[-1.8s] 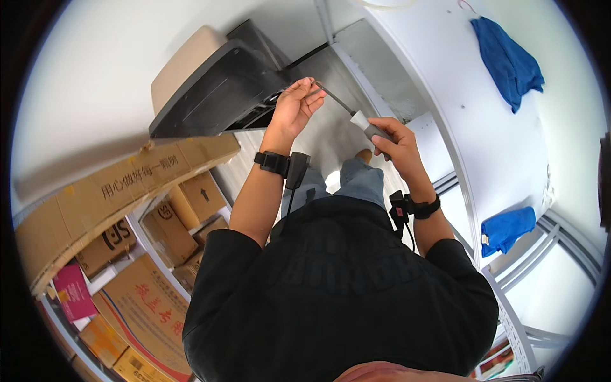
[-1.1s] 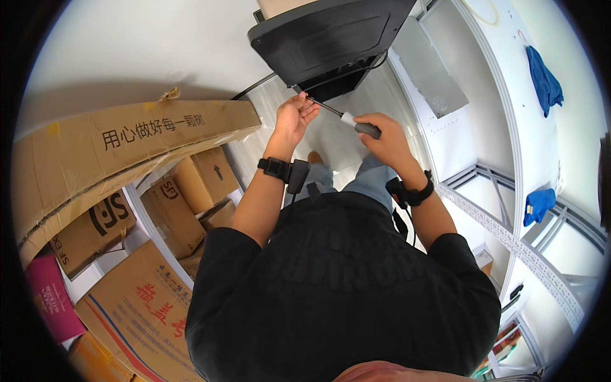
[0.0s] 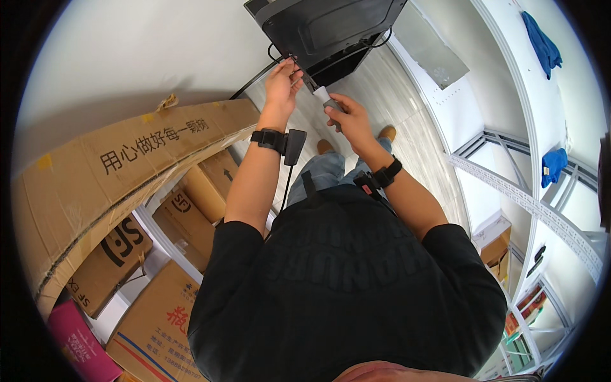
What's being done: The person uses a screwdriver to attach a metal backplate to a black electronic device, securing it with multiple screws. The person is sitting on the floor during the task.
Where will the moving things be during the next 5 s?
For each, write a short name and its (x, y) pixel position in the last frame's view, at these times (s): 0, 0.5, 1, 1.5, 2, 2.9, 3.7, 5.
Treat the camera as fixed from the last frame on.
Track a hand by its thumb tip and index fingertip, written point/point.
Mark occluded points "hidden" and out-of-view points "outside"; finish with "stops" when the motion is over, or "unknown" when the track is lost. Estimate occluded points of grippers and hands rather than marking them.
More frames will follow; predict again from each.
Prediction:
grey-handled screwdriver: (320, 92) (320, 90) (316, 89) (317, 87) (315, 88) (314, 88) (315, 89) (402, 94)
left hand: (290, 61)/(294, 59) (292, 59)/(283, 49) (290, 57)/(281, 52) unknown
right hand: (327, 109)/(328, 97) (326, 109)/(329, 95) (321, 114)/(329, 93) (327, 101)/(332, 98) (325, 96)/(326, 103) (319, 93)/(321, 105) (324, 93)/(323, 100) (408, 110)/(402, 108)

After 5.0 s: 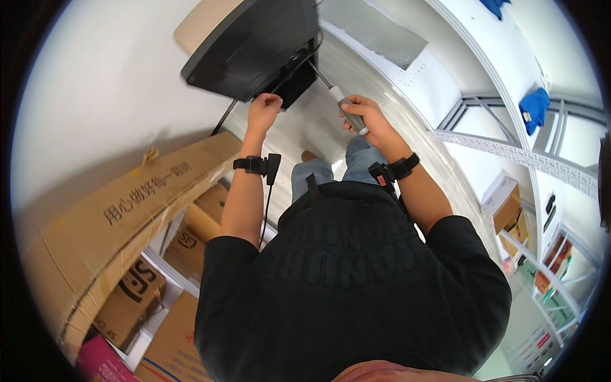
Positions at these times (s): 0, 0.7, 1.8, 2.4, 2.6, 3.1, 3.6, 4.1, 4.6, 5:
grey-handled screwdriver: (335, 92) (473, 78) (434, 41) (359, 82) (326, 110) (281, 128) (274, 125) stops
small screw: hidden (455, 14) (399, 10) (310, 88) (285, 110) (253, 106) (247, 104) stops
left hand: (280, 100)/(279, 99) (458, 20)/(455, 12) (395, 7)/(399, 11) (304, 88)/(310, 86) (279, 110)/(284, 109) (251, 108)/(254, 107) (245, 105)/(248, 106) (246, 107)/(242, 107) (245, 106)/(236, 103) (245, 106)/(237, 103)
right hand: (344, 104)/(341, 104) (479, 91)/(472, 85) (449, 53)/(439, 45) (380, 86)/(369, 77) (343, 115)/(336, 101) (288, 141)/(290, 132) (282, 138)/(283, 130) (280, 135)/(282, 129) (280, 135)/(284, 125) (280, 139)/(288, 128)

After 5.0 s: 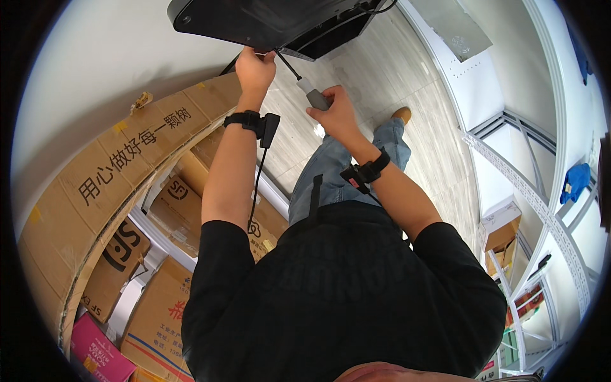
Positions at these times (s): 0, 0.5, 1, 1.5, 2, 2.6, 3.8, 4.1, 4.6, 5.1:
grey-handled screwdriver: (303, 83) (305, 82) (303, 83) (301, 84) (300, 84) (301, 83) (302, 81) (302, 80) (333, 99) (395, 97)
left hand: (272, 53)/(264, 48) (272, 55)/(263, 46) (273, 54)/(263, 46) (274, 53)/(263, 45) (273, 53)/(262, 44) (273, 52)/(260, 43) (273, 52)/(258, 40) (273, 52)/(257, 39) (274, 50)/(260, 39) (293, 61)/(280, 58)
right hand: (310, 108)/(324, 96) (316, 93)/(320, 96) (310, 95)/(312, 101) (305, 93)/(308, 102) (299, 94)/(304, 100) (306, 91)/(308, 94) (310, 84)/(312, 90) (312, 85)/(315, 89) (349, 100)/(344, 107) (400, 110)/(400, 110)

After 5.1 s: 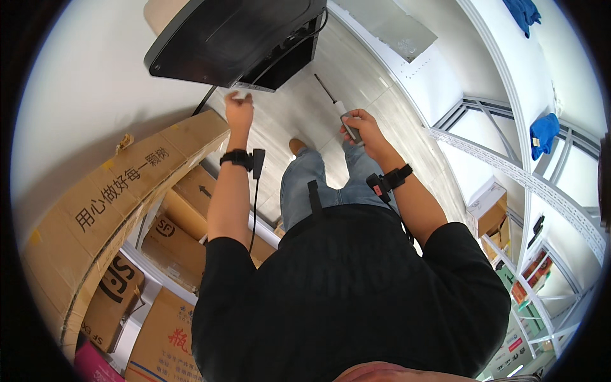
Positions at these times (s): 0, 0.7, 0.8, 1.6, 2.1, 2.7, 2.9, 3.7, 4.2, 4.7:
grey-handled screwdriver: (338, 106) (362, 64) (363, 63) (380, 60) (384, 53) (392, 51) (395, 53) (376, 41) (349, 27) (319, 32)
vented metal backplate: (391, 23) (391, 23) (391, 23) (391, 23) (409, 36) (406, 39) (402, 42) (398, 47) (387, 36) (367, 37)
left hand: (249, 94)/(238, 93) (364, 66)/(365, 65) (366, 64)/(367, 63) (388, 59)/(387, 61) (392, 51)/(391, 53) (400, 49)/(401, 51) (403, 52)/(404, 54) (385, 45)/(386, 44) (359, 27)/(356, 24) (329, 28)/(317, 22)
right hand: (344, 117)/(346, 117) (391, 64)/(391, 65) (399, 57)/(400, 59) (425, 59)/(429, 63) (430, 59)/(432, 60) (422, 63)/(420, 60) (418, 61)/(417, 58) (429, 55)/(427, 56) (431, 25)/(429, 22) (420, 15)/(419, 10)

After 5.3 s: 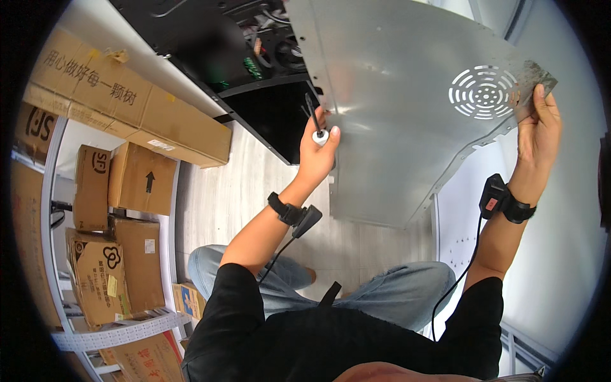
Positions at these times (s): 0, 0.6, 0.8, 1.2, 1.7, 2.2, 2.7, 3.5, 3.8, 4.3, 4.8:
grey-handled screwdriver: (320, 136) (256, 161) (246, 154) (248, 147) (246, 145) (249, 145) (247, 145) (243, 134) stops
vented metal backplate: (401, 119) (326, 146) (318, 140) (318, 133) (315, 125) (318, 123) (318, 125) (321, 117) (330, 111) (324, 115) (325, 113)
small screw: hidden hidden hidden hidden hidden hidden hidden (434, 66) (422, 50) (422, 48) (422, 44)
left hand: (338, 128)/(322, 108) (266, 146)/(269, 153) (255, 139)/(258, 145) (257, 134)/(259, 141) (255, 131)/(258, 136) (258, 132)/(260, 139) (256, 130)/(258, 139) (251, 121)/(255, 123) stops
right hand: (540, 88)/(531, 76) (450, 46)/(437, 39) (410, 45)/(418, 35) (355, 82)/(370, 42) (330, 91)/(336, 44) (333, 90)/(342, 45) (329, 89)/(334, 46) (433, 68)/(434, 56) (421, 59)/(423, 52) (422, 56)/(423, 49) (418, 51)/(420, 46)

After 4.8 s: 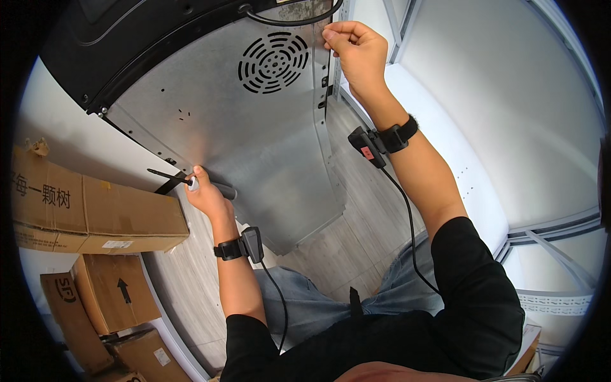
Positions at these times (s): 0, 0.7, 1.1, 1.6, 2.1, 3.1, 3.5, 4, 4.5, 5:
grey-handled screwdriver: (192, 182) (196, 182) (201, 183) (230, 191) (371, 154) (454, 166) (450, 160) (401, 105) (210, 151) (204, 135)
vented metal backplate: (255, 132) (258, 134) (257, 136) (255, 128) (238, 140) (238, 140) (238, 140) (238, 140) (268, 153) (273, 151)
small screw: hidden hidden hidden hidden hidden (430, 159) (427, 155) (347, 142) (223, 195) hidden
left hand: (195, 166)/(199, 168) (198, 164)/(201, 171) (202, 165)/(201, 170) (240, 174)/(238, 181) (375, 145)/(380, 150) (431, 162)/(429, 156) (427, 153)/(427, 154) (349, 142)/(345, 143) (226, 198)/(223, 193) (237, 190)/(239, 192)
right hand: (325, 33)/(324, 30) (323, 32)/(330, 28) (324, 30)/(331, 27) (330, 40)/(334, 37) (391, 158)/(387, 160) (456, 172)/(453, 172) (454, 167)/(451, 165) (412, 122)/(403, 104) (243, 147)/(236, 127) (228, 141)/(223, 125)

